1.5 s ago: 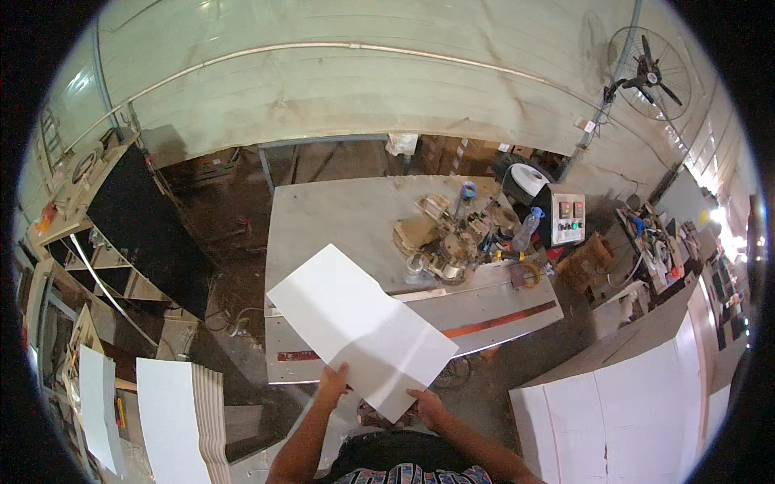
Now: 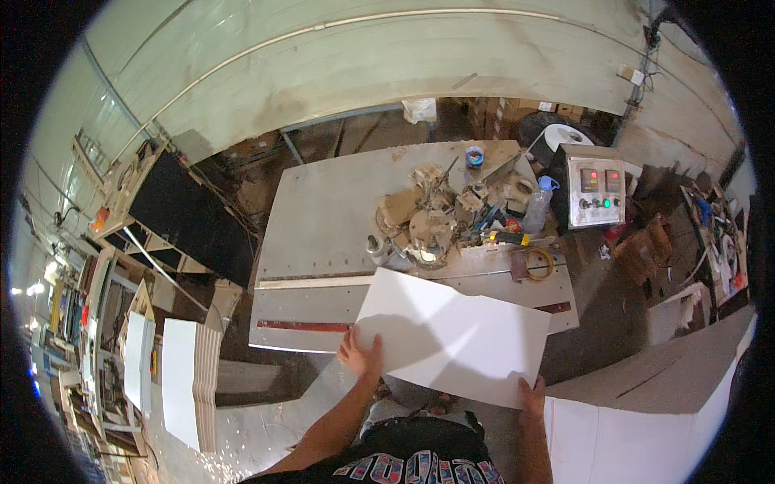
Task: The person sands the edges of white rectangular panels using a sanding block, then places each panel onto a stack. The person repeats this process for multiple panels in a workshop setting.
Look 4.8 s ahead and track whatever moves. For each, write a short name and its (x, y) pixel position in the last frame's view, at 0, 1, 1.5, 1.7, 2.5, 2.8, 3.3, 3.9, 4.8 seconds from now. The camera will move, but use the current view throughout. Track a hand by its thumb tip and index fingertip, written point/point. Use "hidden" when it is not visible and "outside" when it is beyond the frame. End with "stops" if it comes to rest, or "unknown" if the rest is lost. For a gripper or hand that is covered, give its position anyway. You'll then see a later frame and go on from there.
white notched rectangular panel: (451, 338) (456, 330) (428, 322) (415, 320) (374, 311) (359, 306) (334, 296) (314, 298) (280, 272)
left hand: (378, 338)/(353, 326) (381, 335)/(365, 328) (356, 328)/(344, 320) (344, 325)/(332, 317) (374, 328)/(352, 319) (352, 323)/(333, 316) (323, 311)/(303, 302) (265, 299)/(243, 299) (229, 319)/(232, 332)
right hand: (522, 380)/(528, 372) (529, 364)/(548, 345) (509, 362)/(529, 346) (496, 365)/(518, 347) (427, 384)/(457, 345) (410, 387)/(436, 343) (383, 377)/(403, 333) (354, 356)/(372, 321) (367, 251)/(377, 237)

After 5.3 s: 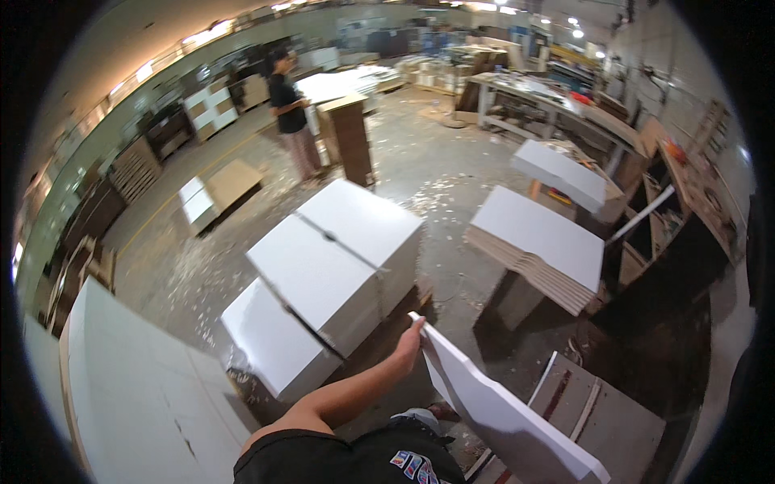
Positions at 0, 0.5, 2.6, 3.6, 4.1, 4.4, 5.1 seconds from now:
white notched rectangular panel: (506, 417) (382, 422) (241, 336) (256, 338) (256, 337) (260, 316) (260, 316)
left hand: (421, 318)/(431, 332) (289, 374)/(307, 374) (272, 384)/(259, 387) (283, 398)/(276, 394) (284, 398)/(281, 397) (289, 405)/(287, 410) (374, 348)/(378, 360)
right hand: outside (488, 456)/(490, 439) (291, 372)/(275, 373) (326, 369)/(327, 366) (320, 367)/(322, 368) (314, 386)/(315, 384) (460, 376)/(461, 375)

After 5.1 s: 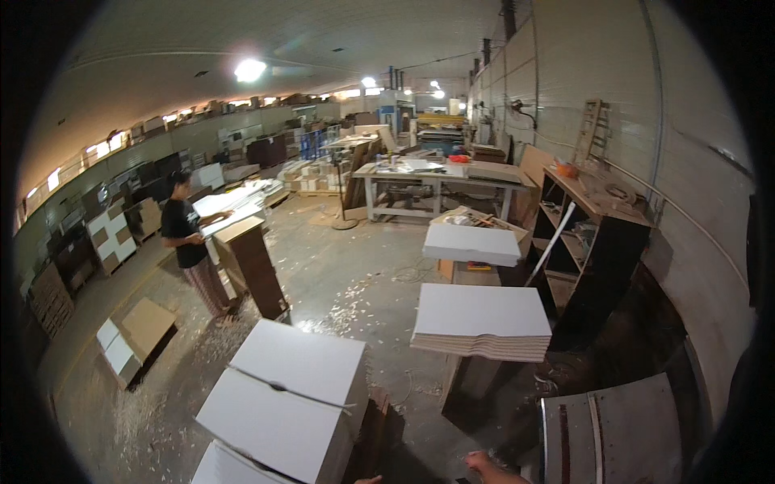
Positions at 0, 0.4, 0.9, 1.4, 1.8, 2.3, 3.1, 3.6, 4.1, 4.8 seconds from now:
white notched rectangular panel: (482, 311) (482, 311) (484, 309) (484, 320) (478, 325) (485, 372) (572, 458) (578, 473) (580, 474) outside
left hand: (378, 477)/outside (465, 411)/(464, 400) (456, 317)/(455, 306) (441, 296)/(434, 285) (431, 319)/(422, 305) (440, 377)/(428, 380) (549, 434)/(539, 435) (549, 471)/(543, 468) (561, 449)/(559, 446) (568, 458)/(574, 439)
right hand: (464, 460)/(463, 458) (513, 457)/(513, 455) (503, 439)/(504, 438) (470, 406)/(474, 407) (459, 382)/(452, 390) (488, 423)/(484, 424) outside outside outside outside

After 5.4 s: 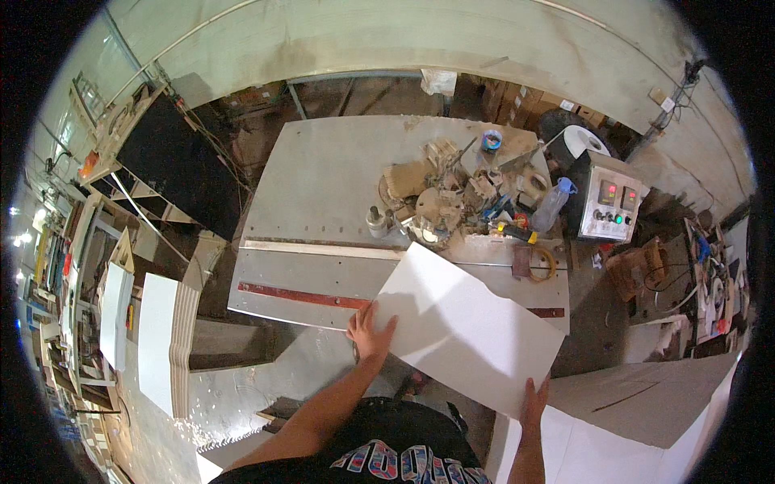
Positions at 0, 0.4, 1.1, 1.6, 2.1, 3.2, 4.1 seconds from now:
white notched rectangular panel: (466, 330) (451, 320) (412, 304) (377, 298) (358, 282) (307, 271) (284, 250)
left hand: (394, 322)/(374, 305) (376, 318)/(354, 304) (332, 297)/(314, 287) (322, 293)/(306, 278) (347, 298)/(339, 288) (257, 262)/(232, 257) (224, 271)/(216, 281)
right hand: (530, 380)/(544, 367) (524, 361)/(541, 346) (489, 356)/(509, 343) (450, 354)/(475, 344) (390, 362)/(425, 327) (343, 337)/(369, 296) (353, 259)/(366, 243)

